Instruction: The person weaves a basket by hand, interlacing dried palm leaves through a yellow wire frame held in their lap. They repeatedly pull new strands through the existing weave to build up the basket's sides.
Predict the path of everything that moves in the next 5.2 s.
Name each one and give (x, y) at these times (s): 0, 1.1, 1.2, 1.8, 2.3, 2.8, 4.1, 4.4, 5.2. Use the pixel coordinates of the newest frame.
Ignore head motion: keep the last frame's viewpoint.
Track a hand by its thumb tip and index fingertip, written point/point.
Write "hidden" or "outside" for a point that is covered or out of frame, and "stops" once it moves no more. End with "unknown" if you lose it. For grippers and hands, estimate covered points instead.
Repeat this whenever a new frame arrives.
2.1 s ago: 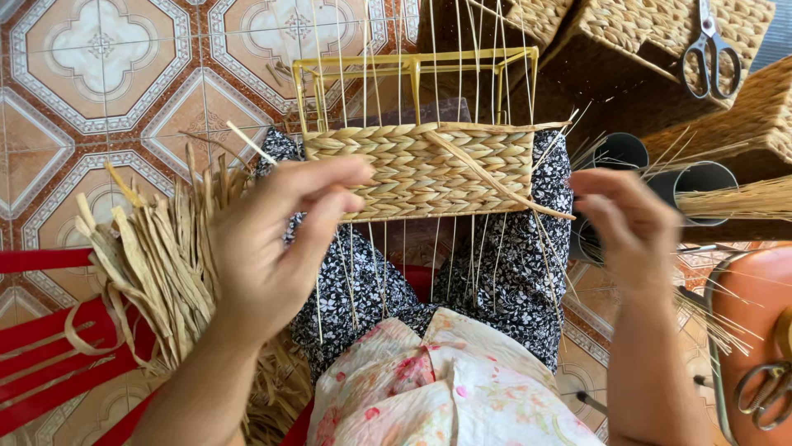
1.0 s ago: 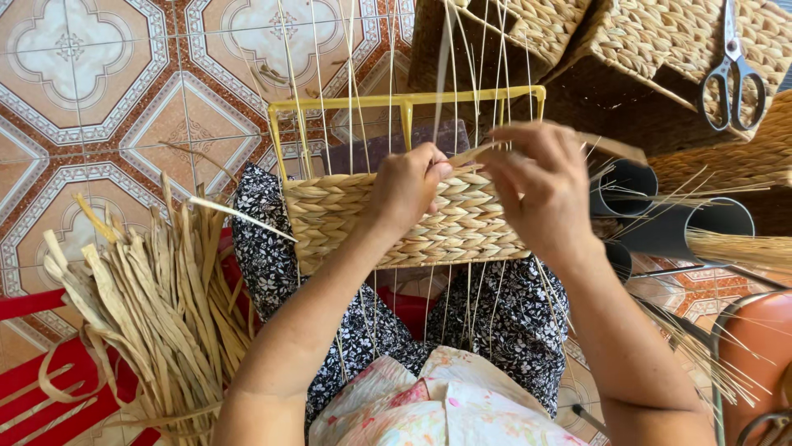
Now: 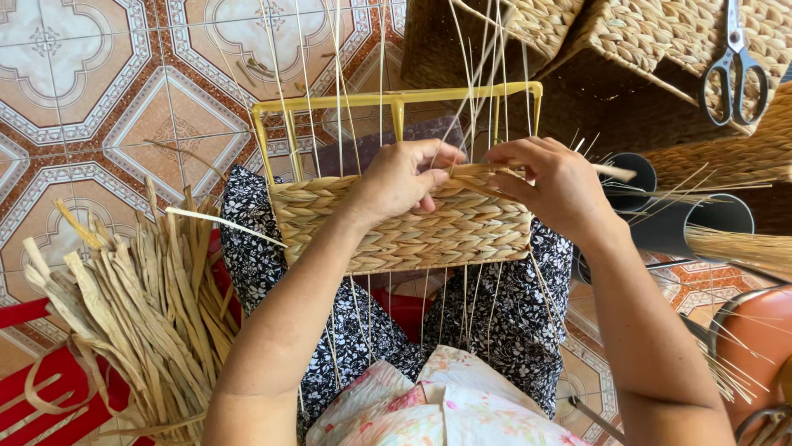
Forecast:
woven basket with yellow wire frame: (400, 198) (400, 194) (398, 196) (396, 196) (406, 198) (412, 209) (409, 228) (411, 225) (407, 217)
left hand: (449, 171)/(457, 168) (459, 160)/(460, 164) (457, 161)/(458, 164) (467, 156)/(471, 159) (261, 185)/(255, 160) (263, 222)/(281, 211) (275, 233)/(283, 233) (279, 230)/(281, 237) (273, 230)/(274, 237)
right hand: (492, 179)/(491, 154) (476, 161)/(475, 142) (482, 151)/(480, 146) (505, 174)/(513, 166) (528, 178)/(526, 165) (550, 200)/(547, 188) (531, 213)/(524, 197) (531, 208)/(523, 195) (540, 204)/(532, 187)

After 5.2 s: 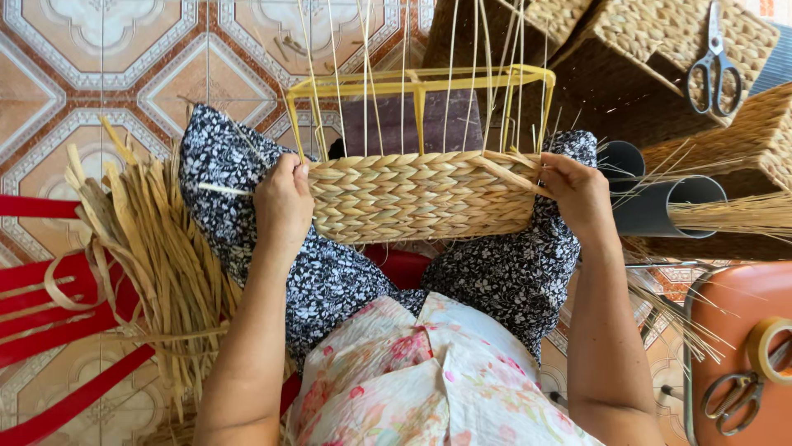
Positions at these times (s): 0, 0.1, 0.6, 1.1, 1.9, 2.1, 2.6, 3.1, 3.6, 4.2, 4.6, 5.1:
woven basket with yellow wire frame: (423, 173) (424, 175) (425, 178) (425, 179) (427, 181) (428, 180) (430, 180) (437, 174) (440, 169) (425, 168) stops
long dried palm leaf strand: hidden hidden hidden hidden hidden hidden hidden hidden hidden (431, 249) (618, 195) (484, 95)
left hand: (304, 164)/(303, 173) (304, 164)/(303, 174) (309, 166)/(307, 175) (310, 166)/(306, 166) (314, 178)/(310, 176) (313, 180)/(306, 169) (322, 187)/(308, 161) (84, 173)/(93, 169) (150, 222)/(145, 226) (373, 267)/(373, 261) (474, 177)/(472, 170) (498, 154)/(492, 151)
right hand: (543, 172)/(538, 156) (544, 172)/(539, 157) (547, 177)/(539, 168) (552, 175)/(544, 170) (549, 176)/(548, 176) (554, 172)/(548, 174) (555, 175)/(549, 164) (581, 158)/(571, 146) (541, 155)/(541, 137) (481, 267)/(476, 233) (708, 244)/(705, 235) (532, 171)/(537, 162)

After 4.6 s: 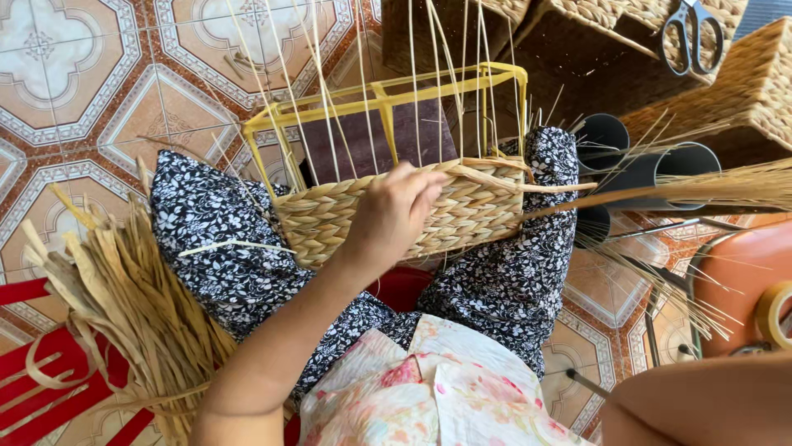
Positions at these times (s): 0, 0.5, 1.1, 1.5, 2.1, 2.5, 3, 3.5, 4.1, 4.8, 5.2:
long dried palm leaf strand: (600, 198) (442, 95) hidden hidden (525, 84) (519, 83) (532, 200) (623, 185) (616, 95) (608, 122) (585, 141)
left hand: (444, 190)/(442, 181) (469, 156)/(462, 155) (459, 175)/(457, 162) (462, 149)/(455, 150) (466, 151)/(462, 155) (465, 154)/(468, 156) (475, 142)/(481, 145) (472, 151)/(478, 135) (476, 152)/(480, 152) (494, 153)/(503, 152) (470, 137)/(467, 124)
right hand: (707, 249)/(703, 236) (508, 171)/(512, 160) (465, 169)/(470, 153) (490, 195)/(501, 185) (490, 160)/(490, 147) (517, 148)/(512, 148) (527, 160)/(531, 150) (523, 175)/(527, 162) (499, 135)/(501, 120) (524, 161)/(532, 143) (542, 175)/(548, 167)

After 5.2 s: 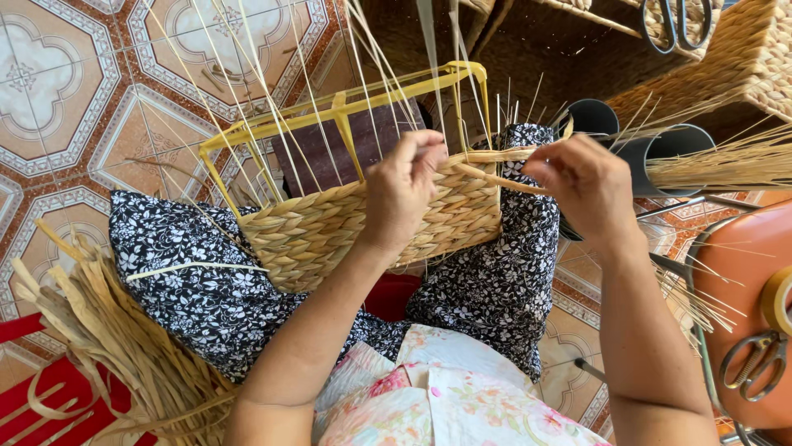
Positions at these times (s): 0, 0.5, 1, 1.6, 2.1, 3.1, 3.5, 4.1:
long dried palm leaf strand: (563, 134) (576, 153) (588, 171) (582, 172) (593, 164) (598, 138) (579, 108) (483, 55)
left hand: (443, 140)/(440, 127) (476, 152)/(470, 154) (474, 143)/(467, 147) (481, 141)/(477, 148) (477, 134)/(471, 131) (482, 124)/(486, 135) (474, 133)/(479, 135) (474, 118)/(464, 116)
right hand: (521, 173)/(528, 163) (499, 143)/(513, 132) (500, 138)/(502, 142) (493, 126)/(486, 105) (525, 131)/(537, 123) (505, 147)/(501, 138) (494, 139)/(499, 121) (498, 147)/(495, 122)

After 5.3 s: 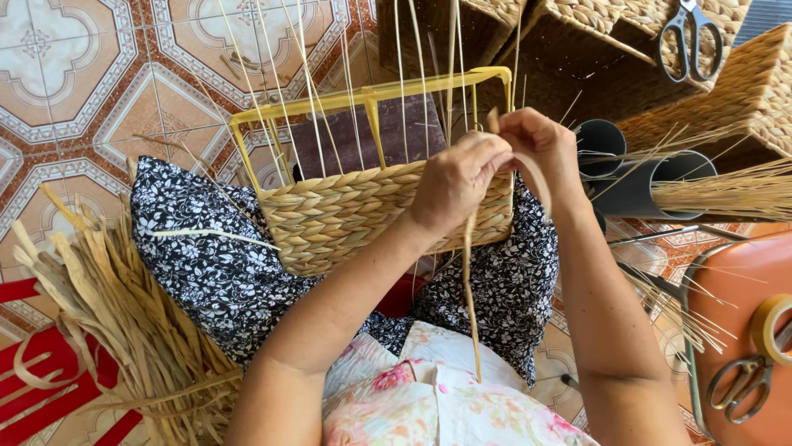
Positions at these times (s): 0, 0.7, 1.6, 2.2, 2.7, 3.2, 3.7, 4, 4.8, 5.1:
woven basket with yellow wire frame: (384, 190) (389, 188) (395, 192) (399, 188) (382, 195) (384, 209) (391, 200) (383, 207) stops
long dried palm leaf strand: (469, 266) (444, 227) (456, 244) (439, 232) (442, 239) (451, 240) (451, 229) (447, 235) (460, 238) (461, 237)
dried palm leaf strand: hidden hidden hidden (56, 264) (225, 157) (270, 194) (280, 197) (308, 195) (365, 238) (365, 241)
left hand: (509, 150)/(505, 147) (420, 174)/(422, 172) (89, 300)/(87, 293) (63, 281)/(64, 278) (190, 190)/(196, 196) (266, 214)/(282, 214) (275, 218)/(275, 211) (294, 207)/(304, 192) (493, 165)/(490, 158) (492, 175)/(491, 163)
right hand: (498, 137)/(498, 129) (520, 134)/(517, 123) (506, 156)/(491, 163) (501, 152)/(490, 150) (507, 154)/(495, 149) (505, 157)/(493, 150) (514, 154)/(502, 148) (507, 158)/(513, 141) (515, 175)/(517, 172) (513, 184)/(516, 181)

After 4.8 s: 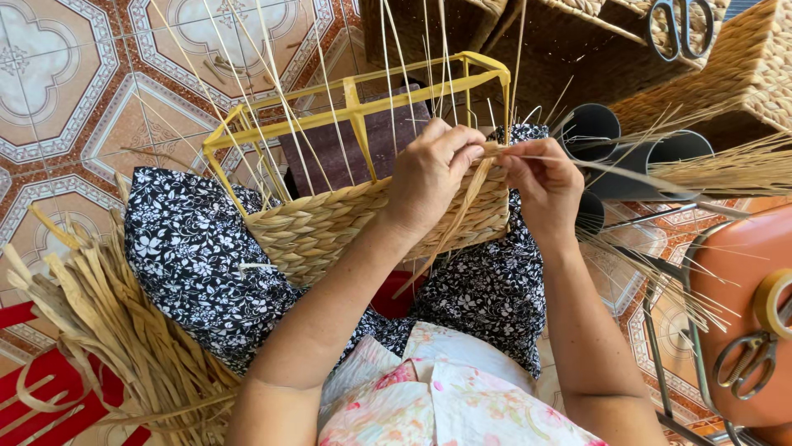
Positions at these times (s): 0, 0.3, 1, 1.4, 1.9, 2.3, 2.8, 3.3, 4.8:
woven basket with yellow wire frame: (374, 196) (374, 195) (373, 194) (377, 195) (371, 194) (375, 194) (371, 190) (395, 189) (411, 182)
long dried palm leaf strand: (454, 223) (456, 223) (456, 227) (434, 199) (404, 163) (379, 133) (334, 168) hidden hidden
dried palm leaf strand: (359, 229) (359, 231) (351, 237) (354, 229) (420, 185) (419, 199) (418, 216) (417, 232) (422, 222)
left hand: (484, 147)/(481, 141) (484, 158)/(482, 146) (484, 148)/(473, 146) (478, 194)/(474, 143) (434, 154)/(428, 154) (458, 150)/(460, 141) (437, 157)/(433, 133) (312, 208)/(306, 192) (69, 280)/(70, 273)
right hand: (506, 156)/(509, 154) (505, 166)/(508, 163) (499, 167)/(502, 168) (492, 127)/(496, 126) (468, 154)/(462, 141) (475, 140)/(478, 135) (464, 142)/(463, 143) (503, 132)/(504, 118) (521, 145)/(520, 134)

